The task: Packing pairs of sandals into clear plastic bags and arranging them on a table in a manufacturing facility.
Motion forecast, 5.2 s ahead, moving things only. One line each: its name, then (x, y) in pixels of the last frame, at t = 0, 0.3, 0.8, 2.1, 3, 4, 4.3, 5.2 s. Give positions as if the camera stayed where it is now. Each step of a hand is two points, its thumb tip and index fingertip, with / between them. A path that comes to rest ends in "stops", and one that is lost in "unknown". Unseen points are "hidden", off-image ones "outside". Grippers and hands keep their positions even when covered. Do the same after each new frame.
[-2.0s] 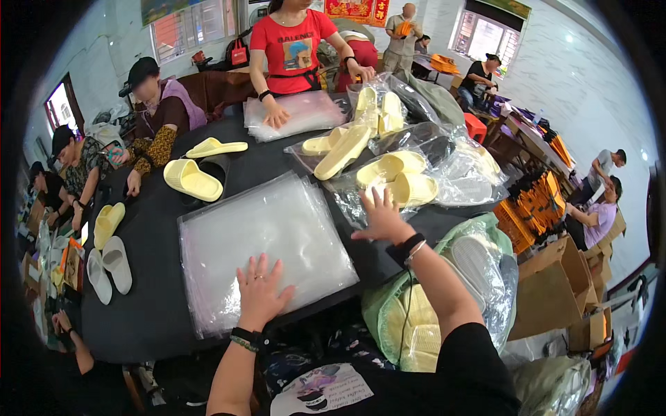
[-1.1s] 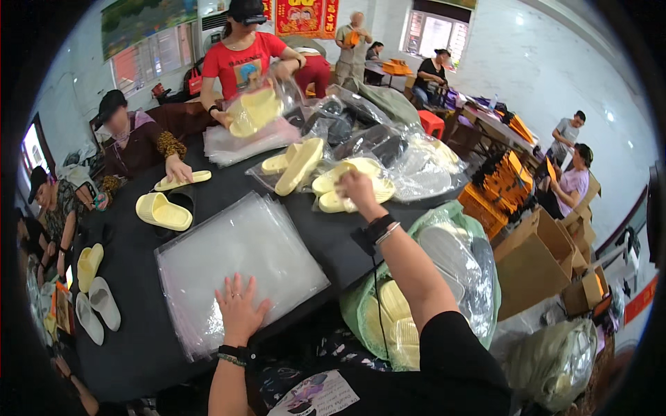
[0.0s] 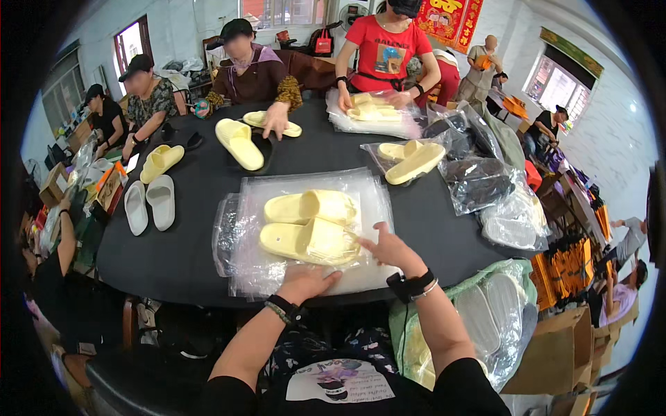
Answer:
pair of yellow sandals: (310, 226) (327, 220) (316, 228) (324, 231) (236, 234) (293, 257) (226, 249) (263, 207)
clear plastic bag: (291, 231) (313, 230) (299, 231) (306, 237) hidden (317, 237) stops
left hand: (342, 274)/(327, 259) (342, 273)/(333, 262) (317, 276)/(309, 262) (287, 243)/(300, 221) (234, 226)/(236, 216) (289, 257)/(292, 250) (219, 247)/(218, 247) (257, 203)/(257, 204)
right hand: (363, 246)/(378, 230) (383, 231)/(390, 212) (368, 261)/(368, 208) (367, 275)/(370, 218) unknown

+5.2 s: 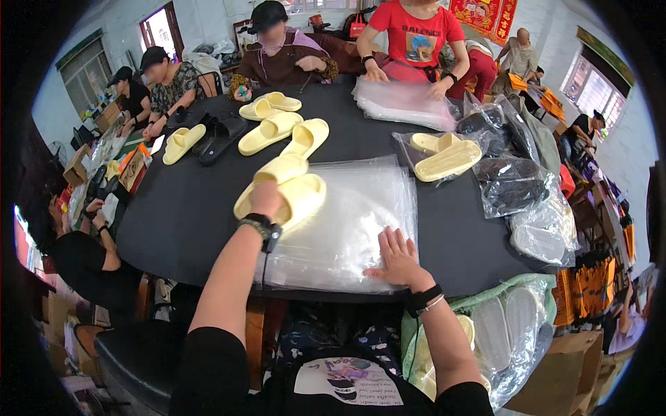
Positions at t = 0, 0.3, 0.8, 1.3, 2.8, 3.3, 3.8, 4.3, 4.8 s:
pair of yellow sandals: (282, 193) (237, 215) (159, 198) stops
left hand: (275, 189)/(275, 191) (227, 211)/(227, 211) (158, 201)/(148, 189) (274, 224)/(261, 214) (320, 270)/(314, 246) (275, 258)/(267, 243) (278, 242)/(280, 245) (266, 252)/(271, 261) (321, 260)/(318, 227)

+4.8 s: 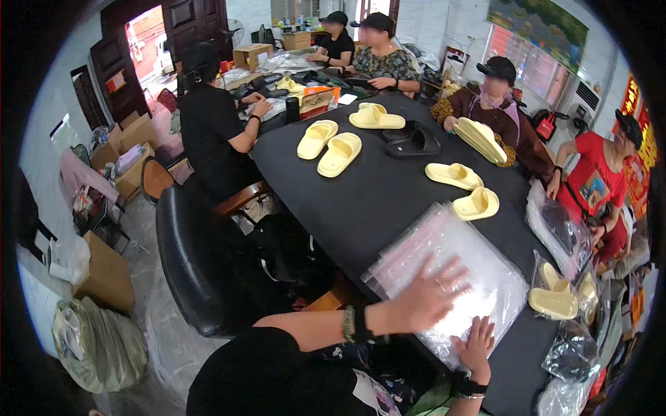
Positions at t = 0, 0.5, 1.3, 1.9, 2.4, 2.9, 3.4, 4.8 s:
bagged yellow sandals: hidden hidden outside outside outside outside (562, 342) (562, 342)
left hand: (446, 309)/(467, 286) (441, 330)/(457, 309) (430, 321)/(449, 304) (424, 317)/(444, 303) (429, 317)/(448, 302) (431, 324)/(449, 306) (430, 328)/(447, 310) (426, 315)/(444, 298)
right hand: (452, 339)/(479, 319) (452, 340)/(479, 318) outside outside outside unknown

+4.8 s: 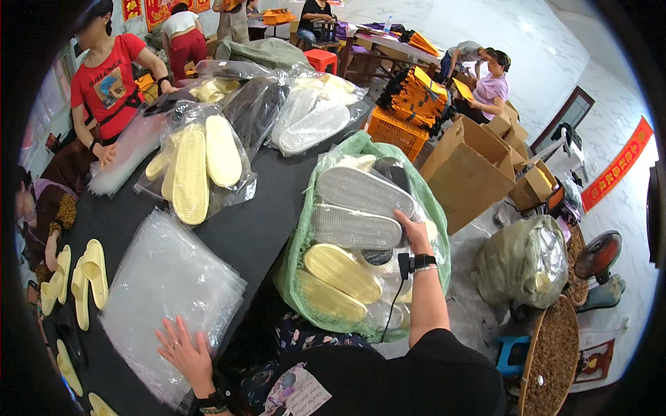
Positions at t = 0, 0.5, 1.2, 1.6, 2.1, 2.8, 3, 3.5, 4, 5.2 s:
bagged grey sandals: (362, 208) (372, 139) (134, 239) stops
bagged black sandals: (387, 208) (402, 157) (234, 163) stops
bunch of bagged grey and yellow sandals: hidden hidden (389, 225) (389, 225) (389, 225) (385, 220) (393, 217) (392, 214) (415, 211) (239, 107)
right hand: (397, 213)/(399, 210) (435, 166)/(419, 164) (248, 188)/(253, 177) (384, 217)/(396, 214) (418, 252)/(435, 268) (396, 238)/(401, 244) (408, 236)/(405, 241) (406, 236)/(401, 238) (431, 236)/(428, 231) (270, 115)/(275, 116)

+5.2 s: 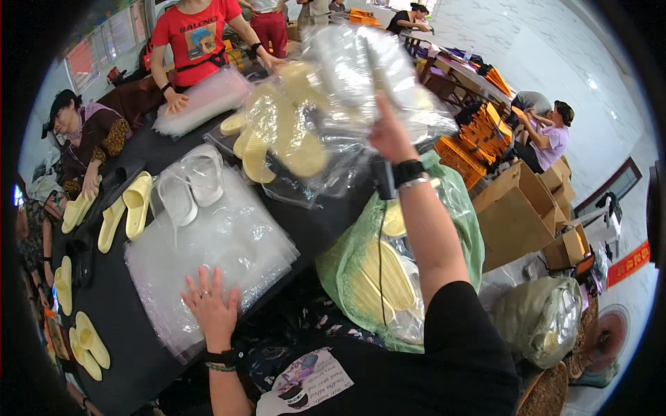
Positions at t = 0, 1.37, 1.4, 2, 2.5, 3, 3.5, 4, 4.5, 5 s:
bunch of bagged grey and yellow sandals: (333, 94) (297, 112) stops
bunch of bagged yellow and grey sandals: (387, 276) (387, 276) (387, 276) (387, 276) (387, 271) (414, 270) (471, 263) (498, 163) (271, 91) (249, 109)
bagged yellow sandals: (366, 293) (366, 293) (366, 293) (366, 293) (366, 293) (366, 293) (400, 258) (358, 260) stops
right hand: (367, 110)/(367, 112) (439, 283)/(443, 283) (439, 281)/(442, 281) (414, 279)/(428, 255) (386, 285)/(405, 273) (435, 285)/(433, 278) (489, 287)/(484, 268) (535, 191)/(530, 184) (293, 94)/(293, 106) (352, 164)/(349, 171)

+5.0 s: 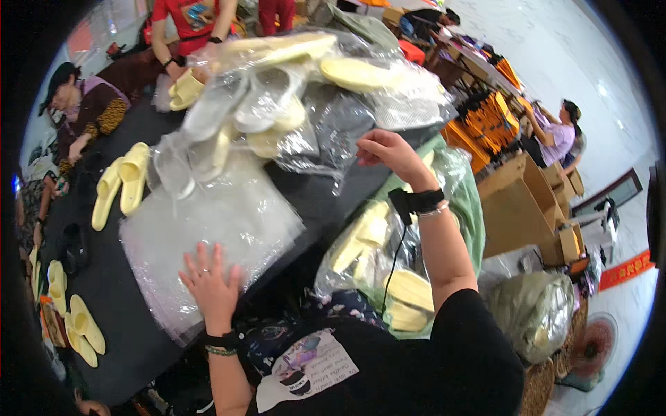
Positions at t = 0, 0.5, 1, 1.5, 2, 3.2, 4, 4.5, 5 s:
bagged yellow sandals: (410, 300) (410, 300) (420, 292) (465, 207) (445, 196) (496, 154) (413, 237) (415, 229) hidden
right hand: (362, 142)/(359, 148) (427, 278)/(446, 264) (415, 301)/(421, 288) (467, 224)/(452, 217) (472, 216)/(459, 207) (530, 172)/(517, 162) (413, 247)/(423, 249) (312, 158)/(312, 107) (178, 155)/(147, 149)

